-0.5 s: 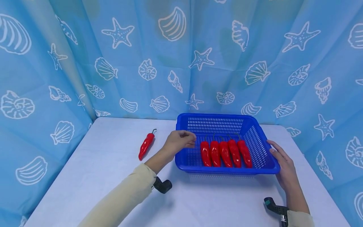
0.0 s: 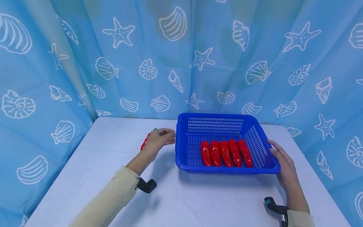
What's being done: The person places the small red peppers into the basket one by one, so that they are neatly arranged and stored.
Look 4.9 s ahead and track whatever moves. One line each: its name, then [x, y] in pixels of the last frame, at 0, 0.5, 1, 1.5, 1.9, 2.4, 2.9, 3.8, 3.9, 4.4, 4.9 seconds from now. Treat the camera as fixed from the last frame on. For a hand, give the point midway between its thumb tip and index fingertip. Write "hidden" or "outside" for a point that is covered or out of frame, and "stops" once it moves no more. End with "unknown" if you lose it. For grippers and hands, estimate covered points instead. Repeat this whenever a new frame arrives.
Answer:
small red pepper: [146, 144] [146, 144] [146, 144] [146, 144] [147, 145] [150, 146] [152, 144] [159, 140] [160, 140] [166, 139] [174, 138]
left hand: [178, 132] [162, 134] [150, 135] [148, 137] [149, 139] [151, 143] [153, 140] [160, 137] [161, 136] [167, 135] [174, 135]

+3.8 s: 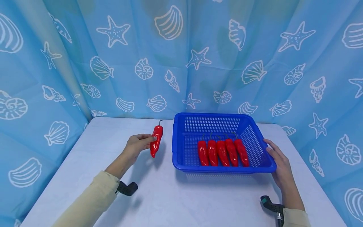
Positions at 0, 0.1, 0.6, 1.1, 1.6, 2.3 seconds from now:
small red pepper: [156, 141] [157, 140] [162, 139] [171, 138] [178, 138] [187, 137]
left hand: [157, 137] [158, 136] [164, 135] [171, 135] [177, 134] [186, 134]

